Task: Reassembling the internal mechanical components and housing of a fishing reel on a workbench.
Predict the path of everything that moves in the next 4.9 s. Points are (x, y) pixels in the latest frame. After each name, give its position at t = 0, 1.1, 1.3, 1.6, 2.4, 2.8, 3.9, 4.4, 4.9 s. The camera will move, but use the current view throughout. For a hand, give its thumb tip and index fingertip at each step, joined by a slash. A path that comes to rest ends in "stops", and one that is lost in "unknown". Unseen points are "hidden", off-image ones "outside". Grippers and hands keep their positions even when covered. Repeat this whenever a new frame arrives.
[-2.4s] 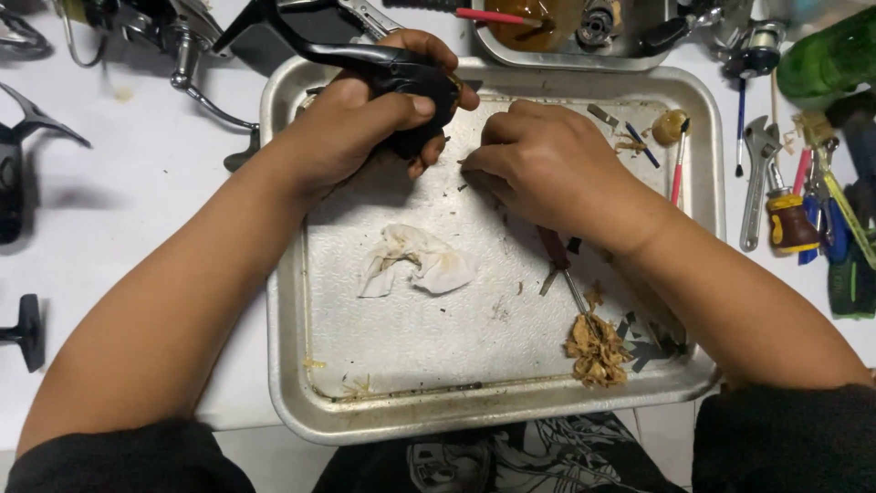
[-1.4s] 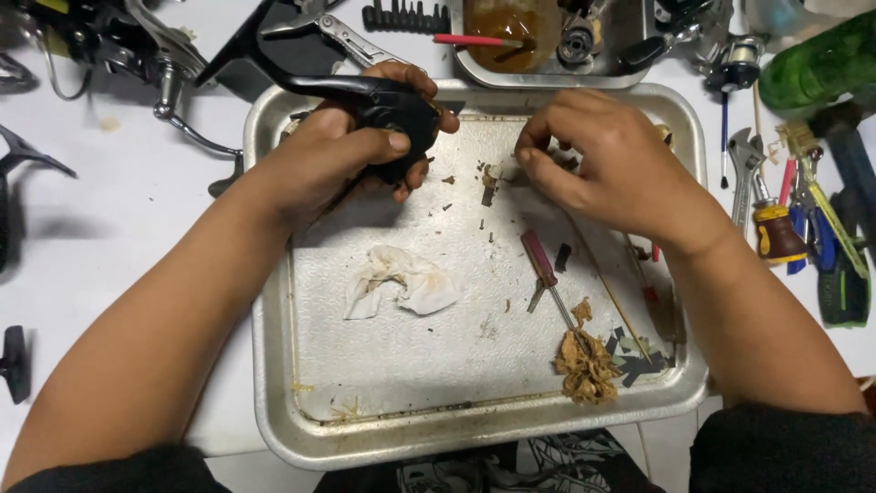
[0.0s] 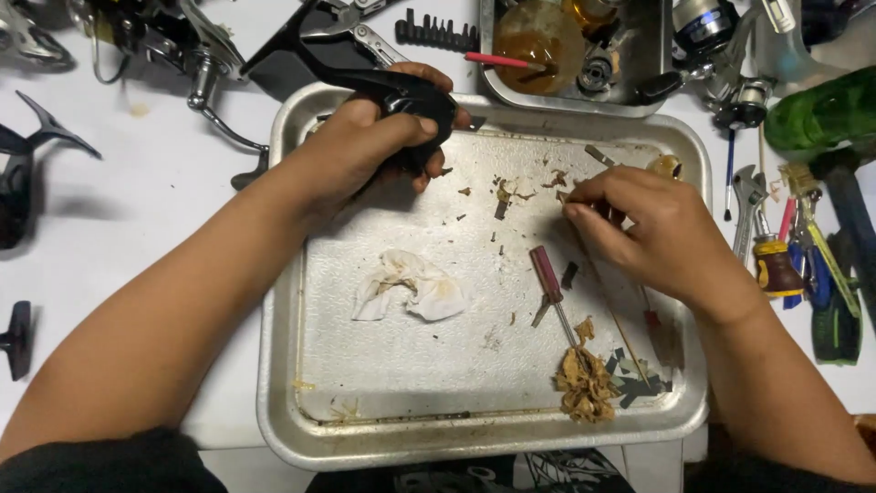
black fishing reel body: (408, 110) (421, 104) (446, 113) (458, 143) (463, 156) (467, 160) (441, 120) (462, 157) (468, 174)
tiny dark screw: (493, 237) (493, 237) (493, 237) (493, 237) (493, 237) (493, 237) hidden (522, 170) hidden
left hand: (432, 130)/(447, 92) (443, 130)/(457, 86) (470, 140)/(488, 97) (485, 166)/(500, 127) (498, 189)/(509, 145) (499, 194)/(509, 147) (461, 130)/(475, 99) (490, 188)/(502, 150) (498, 213)/(493, 232)
right hand: (569, 216)/(569, 207) (603, 187)/(601, 175) (630, 155)/(624, 132) (543, 157)/(544, 150) (513, 178)/(525, 169) (512, 176)/(521, 170) (495, 235)/(504, 242) (536, 170)/(525, 169) (493, 189)/(504, 165)

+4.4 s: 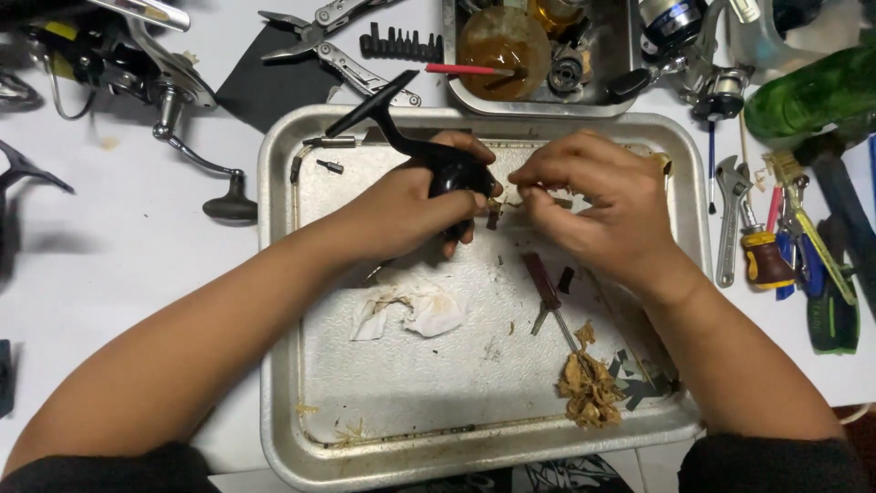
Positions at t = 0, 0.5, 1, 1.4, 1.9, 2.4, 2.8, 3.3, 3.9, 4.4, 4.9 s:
black fishing reel body: (452, 173) (459, 191) (459, 196) (459, 191) (422, 130) (422, 129) (435, 141) (453, 167) (456, 177) stops
tiny dark screw: (500, 259) (500, 259) (500, 259) (500, 259) (500, 259) (505, 232) (509, 205) (478, 211) (471, 214) hidden hidden
left hand: (482, 203)/(492, 163) (492, 228)/(488, 246) (491, 238)/(505, 216) (496, 226)/(491, 239) (445, 126)/(459, 121) (442, 131)/(452, 104) (454, 140)/(487, 151) (470, 170)/(495, 149) (468, 175)/(498, 164) (468, 179)/(496, 162) (467, 172)/(493, 156)
right hand: (527, 183)/(517, 183) (485, 204)/(495, 180) (483, 208)/(490, 183) (481, 200)/(482, 188) (532, 194)/(530, 195) (498, 266)/(502, 270) (515, 219)/(514, 186) (487, 209)/(485, 201) (483, 224)/(477, 210) (478, 234)/(479, 216) (548, 181)/(549, 178)

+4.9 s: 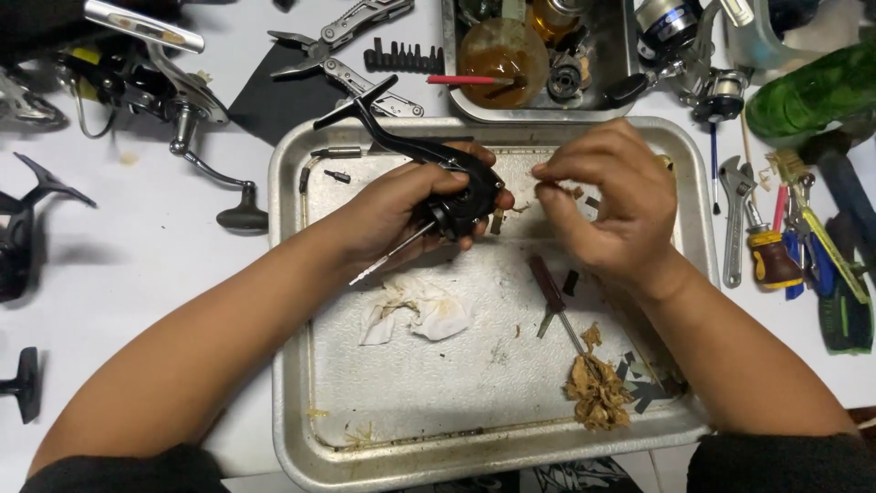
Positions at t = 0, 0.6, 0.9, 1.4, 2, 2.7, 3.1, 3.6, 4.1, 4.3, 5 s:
black fishing reel body: (458, 181) (417, 141) (427, 145) (465, 208) (463, 232) (464, 219) (462, 220) (457, 211) (455, 194) stops
tiny dark screw: hidden hidden hidden (548, 161) (476, 241) hidden hidden hidden hidden hidden hidden
left hand: (466, 179)/(491, 163) (419, 128)/(446, 119) (439, 149)/(451, 115) (478, 258)/(506, 210) (484, 308)/(475, 287) (487, 284)/(465, 275) (486, 295)/(468, 274) (475, 275)/(459, 260) (466, 252)/(484, 237) (467, 251)/(474, 243) (481, 250)/(489, 238)
right hand: (544, 186)/(546, 183) (461, 240)/(462, 227) (459, 236)/(468, 234) (550, 171)/(552, 146) (479, 245)/(476, 226) (473, 257)/(465, 245) (470, 263)/(461, 256) (470, 251)/(468, 242) (464, 229)/(456, 221) (466, 222)/(458, 221) (476, 235)/(462, 217)

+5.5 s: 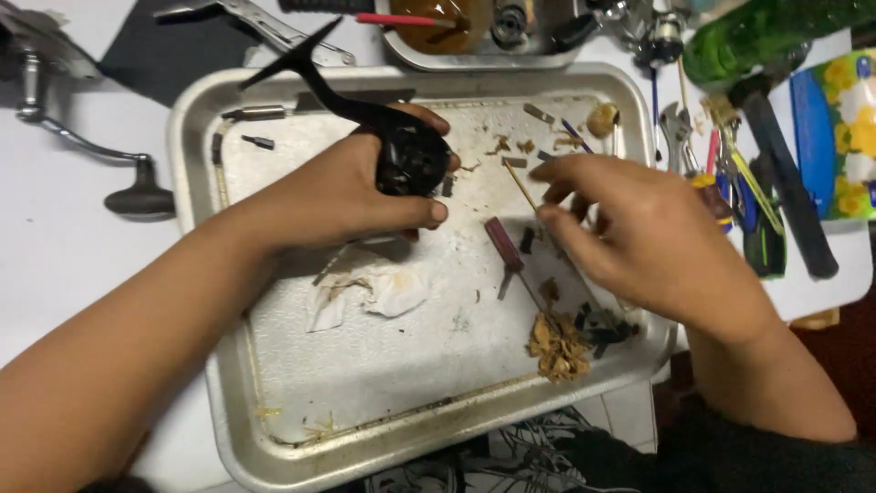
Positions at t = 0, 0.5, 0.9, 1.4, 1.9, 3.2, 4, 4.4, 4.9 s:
long screwdriver with red and clear handle: hidden (614, 241) (614, 241) (626, 239) hidden (620, 108) (616, 141) (611, 134) (595, 142)
left hand: (440, 215)/(445, 133) (431, 203)/(436, 118) (433, 200)/(439, 116) (439, 213)/(443, 127) (439, 226)/(459, 136) (445, 209)/(465, 131) (448, 222)/(471, 146) (448, 216)/(467, 150) (444, 210)/(461, 143)
right hand: (549, 208)/(536, 184) (738, 142)/(732, 122) (648, 235)/(667, 268) (642, 268)/(659, 278) unknown

